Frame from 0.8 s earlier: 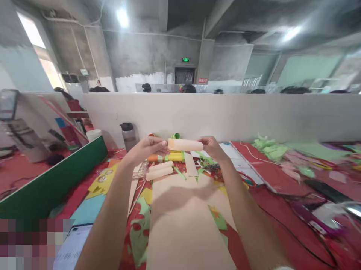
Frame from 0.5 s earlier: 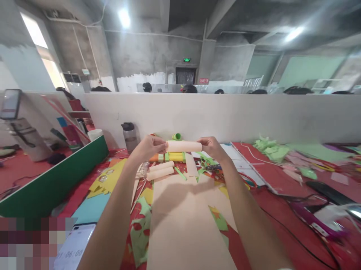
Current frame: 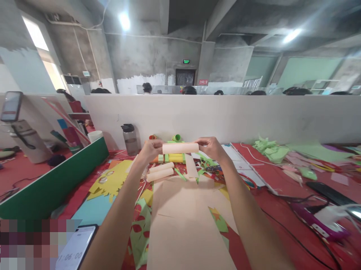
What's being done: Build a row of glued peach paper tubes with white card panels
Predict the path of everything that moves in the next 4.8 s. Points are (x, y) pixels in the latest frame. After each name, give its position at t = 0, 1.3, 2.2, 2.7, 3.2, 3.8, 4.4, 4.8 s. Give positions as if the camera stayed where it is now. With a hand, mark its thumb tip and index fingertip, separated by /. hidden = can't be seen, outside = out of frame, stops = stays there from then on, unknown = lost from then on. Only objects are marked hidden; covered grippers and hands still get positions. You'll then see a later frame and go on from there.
peach paper tube: (180, 148) (180, 150) (178, 160) (180, 173) (181, 174) stops
blue hot glue gun: hidden (215, 169) (215, 169) (220, 167) (221, 165) (219, 164) (223, 159) (229, 157)
right hand: (193, 145)/(190, 144) (194, 148)/(189, 144) (198, 156)/(191, 149) (221, 174)/(228, 176) (224, 168)/(227, 172) (222, 171)/(222, 170) (223, 168)/(226, 165) (230, 164)/(230, 167)

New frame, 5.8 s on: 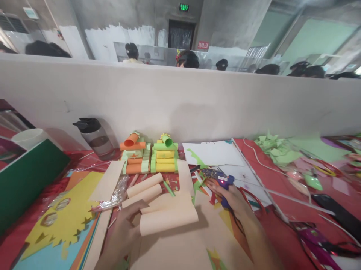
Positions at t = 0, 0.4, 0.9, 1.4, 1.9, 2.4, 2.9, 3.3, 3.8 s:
peach paper tube: (169, 216) (167, 215) (168, 210) (175, 180) (172, 172) (170, 172) (171, 176) (173, 180) (174, 179)
blue hot glue gun: (220, 180) (228, 180) (222, 184) (215, 183) (204, 157) (200, 158) (189, 168) (180, 173) (179, 176)
left hand: (150, 224)/(151, 210) (150, 223)/(152, 213) (147, 218)/(153, 210) (154, 185)/(158, 185) (155, 175)/(157, 174) (160, 177)/(159, 174) (156, 180)/(159, 176) (159, 181)/(160, 180) (163, 180)/(163, 179)
right hand: (212, 187)/(209, 181) (216, 184)/(218, 186) (209, 184)/(208, 174) (211, 185)/(202, 192) (202, 157)/(194, 163) (196, 161)/(194, 168) (186, 170)/(190, 175) (178, 175)/(183, 178) (177, 176)/(185, 179)

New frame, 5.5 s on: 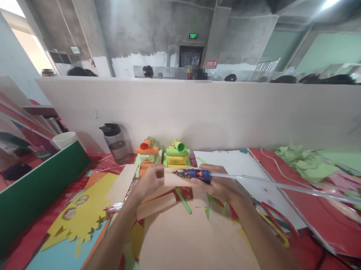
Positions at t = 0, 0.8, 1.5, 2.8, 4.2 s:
peach paper tube: (185, 179) (184, 177) (179, 174) (179, 174) (182, 176)
blue hot glue gun: (196, 175) (200, 172) (208, 170) (213, 168) (209, 168)
right hand: (193, 177)/(197, 181) (197, 174)/(196, 176) (206, 170)/(212, 179) (211, 168)/(216, 175) (207, 168)/(211, 174)

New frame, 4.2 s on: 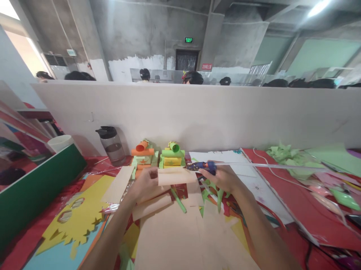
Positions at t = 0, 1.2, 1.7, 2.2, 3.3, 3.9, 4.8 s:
blue hot glue gun: (202, 168) (192, 172) (191, 173) (194, 173) (200, 170) (203, 168) (205, 167)
right hand: (200, 168)/(205, 174) (191, 175)/(194, 179) (190, 176)/(194, 181) (191, 174)/(192, 179) (198, 170)/(203, 177) (201, 168)/(204, 175) (203, 167)/(207, 175)

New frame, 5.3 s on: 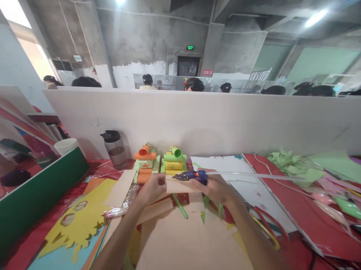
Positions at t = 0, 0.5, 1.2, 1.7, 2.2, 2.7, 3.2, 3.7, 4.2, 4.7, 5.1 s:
peach paper tube: (184, 185) (185, 186) (176, 180) (168, 175) (160, 170) (165, 172) (164, 171) (167, 175) (177, 181) stops
blue hot glue gun: (193, 177) (192, 178) (209, 171) (223, 173) (195, 199) (189, 213) (212, 188) (203, 192) (210, 200) stops
left hand: (171, 187)/(173, 186) (171, 187)/(171, 188) (163, 184)/(165, 183) (160, 181)/(163, 175) (154, 177)/(156, 168) (158, 179)/(160, 169) (158, 179)/(160, 168) (160, 181)/(163, 171) (166, 186)/(168, 180) (170, 187)/(173, 181) (170, 185)/(172, 180)
right hand: (192, 178)/(193, 183) (191, 179)/(191, 183) (208, 172)/(209, 180) (222, 183)/(220, 187) (208, 210)/(211, 209) (209, 230)/(210, 223) (220, 205)/(226, 203) (211, 208)/(218, 208) (197, 187)/(188, 174) (191, 189)/(183, 177) (190, 185)/(182, 174)

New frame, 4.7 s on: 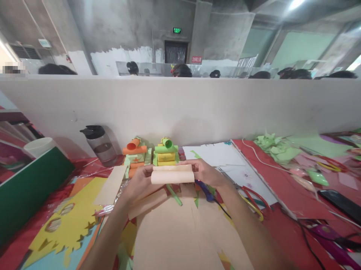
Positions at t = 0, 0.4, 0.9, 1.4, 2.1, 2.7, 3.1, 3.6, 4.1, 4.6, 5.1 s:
peach paper tube: (173, 175) (171, 173) (172, 173) (170, 179) (172, 181) (173, 175) (174, 174) (168, 168) (171, 180) (169, 173) (167, 175)
left hand: (163, 179)/(165, 172) (162, 177)/(165, 171) (161, 177)/(161, 174) (165, 184)/(169, 177) (162, 181)/(167, 176) (154, 171)/(155, 171) (153, 170)/(152, 169) (154, 174)/(153, 168) (162, 182)/(162, 175) (154, 175)/(158, 167) (144, 168)/(145, 163)
right hand: (183, 179)/(175, 168) (182, 175)/(173, 165) (182, 175)/(174, 165) (180, 180)/(172, 172) (184, 179)/(176, 176) (189, 169)/(191, 167) (190, 168)/(191, 167) (187, 162)/(184, 163) (184, 179)/(173, 176) (183, 171)/(179, 167) (181, 171)/(182, 170)

